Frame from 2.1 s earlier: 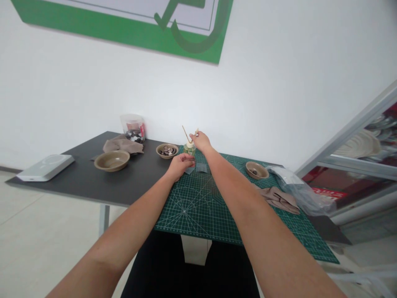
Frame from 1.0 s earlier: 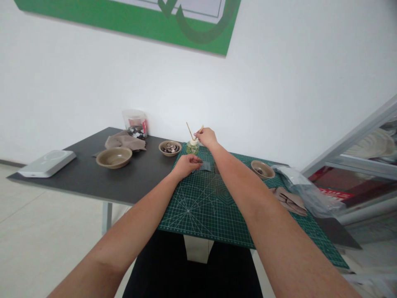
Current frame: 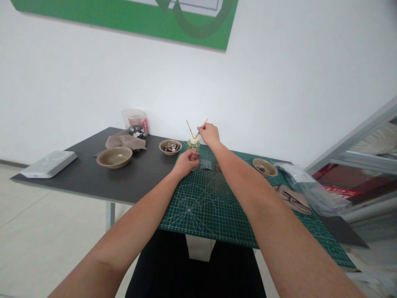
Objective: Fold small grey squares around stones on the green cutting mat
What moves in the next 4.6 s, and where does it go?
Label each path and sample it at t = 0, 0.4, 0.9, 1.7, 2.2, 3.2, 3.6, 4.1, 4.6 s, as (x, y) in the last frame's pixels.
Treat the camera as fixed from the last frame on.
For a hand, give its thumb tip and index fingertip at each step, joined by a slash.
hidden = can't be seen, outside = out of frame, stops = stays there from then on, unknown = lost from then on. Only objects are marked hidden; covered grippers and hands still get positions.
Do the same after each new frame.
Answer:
thin wooden stick: (202, 127) (206, 125) (226, 146) (225, 162) (224, 163) (224, 163) (227, 155) (211, 125) (203, 127)
left hand: (200, 163)/(199, 156) (202, 163)/(199, 157) (201, 162)/(198, 158) (206, 168)/(203, 164) (206, 169)/(203, 165) (206, 170)/(203, 166) (206, 168)/(202, 164) (204, 170)/(202, 167) (204, 171)/(203, 167)
right hand: (198, 127)/(199, 130) (204, 121)/(204, 125) (234, 138)/(231, 143) (229, 155)/(226, 160) (227, 156)/(225, 162) (227, 157)/(226, 162) (231, 149)/(229, 153) (210, 120)/(210, 124) (202, 124)/(201, 127)

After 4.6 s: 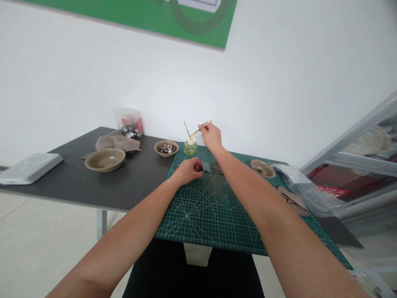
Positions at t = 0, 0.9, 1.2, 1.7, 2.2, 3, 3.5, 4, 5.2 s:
small dark stone: (200, 169) (200, 170) (201, 170) (201, 170) (201, 170) (201, 170) (205, 170) (206, 174) hidden
left hand: (202, 174)/(201, 169) (203, 175)/(202, 171) (204, 175)/(202, 172) (204, 175)/(201, 172) (203, 175)/(202, 171) (203, 175)/(202, 172) (205, 176)/(204, 173) (206, 180)/(207, 177) (200, 176)/(209, 173)
right hand: (200, 125)/(199, 128) (195, 127)/(195, 131) (199, 125)/(199, 129) (203, 125)/(203, 129) (202, 124)/(202, 128) (192, 137)/(199, 134) (205, 172)/(208, 168) (205, 177)/(209, 177) (257, 163)/(259, 164)

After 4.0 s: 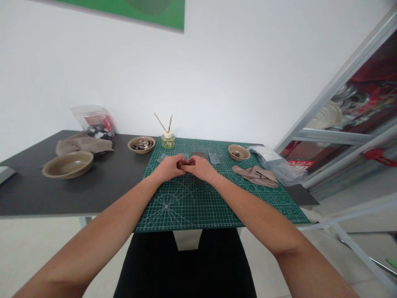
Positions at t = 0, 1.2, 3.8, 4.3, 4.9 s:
right hand: (182, 168)/(187, 167) (234, 149)/(237, 149) (145, 147)/(148, 145) (145, 146)/(147, 143) (169, 139)/(168, 137)

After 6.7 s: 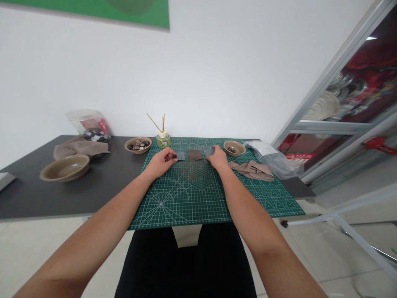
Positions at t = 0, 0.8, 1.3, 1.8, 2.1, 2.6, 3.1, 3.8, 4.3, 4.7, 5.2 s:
small grey square: (209, 152) (208, 151) (208, 149) (191, 156) (186, 156) (181, 159) (179, 157) (179, 160) (182, 162) (181, 165) (181, 166)
left hand: (177, 160)/(175, 158) (178, 160)/(175, 157) (178, 160)/(176, 158) (180, 160)/(178, 157) (182, 162)/(178, 160) (178, 162)/(175, 160) (178, 161)/(175, 158) (179, 163)/(176, 161) (183, 166)/(180, 164) (182, 169)/(181, 166) (181, 168)/(180, 167)
right hand: (210, 157)/(213, 147) (212, 152)/(210, 151) (208, 143)/(205, 140) (189, 153)/(189, 146) (185, 157)/(186, 154) (181, 161)/(173, 157) (181, 161)/(171, 154) (182, 164)/(174, 156) (184, 165)/(178, 159) stops

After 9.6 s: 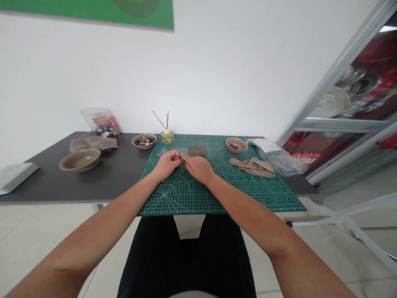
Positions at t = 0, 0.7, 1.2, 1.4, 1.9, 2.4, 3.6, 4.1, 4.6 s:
small grey square: (183, 159) (185, 158) (186, 158) (187, 156) (188, 157) (191, 156) stops
right hand: (186, 163)/(181, 155) (188, 162)/(183, 154) (189, 162)/(183, 155) (191, 160)/(185, 153) (189, 159)/(185, 158) (187, 160)/(190, 162) stops

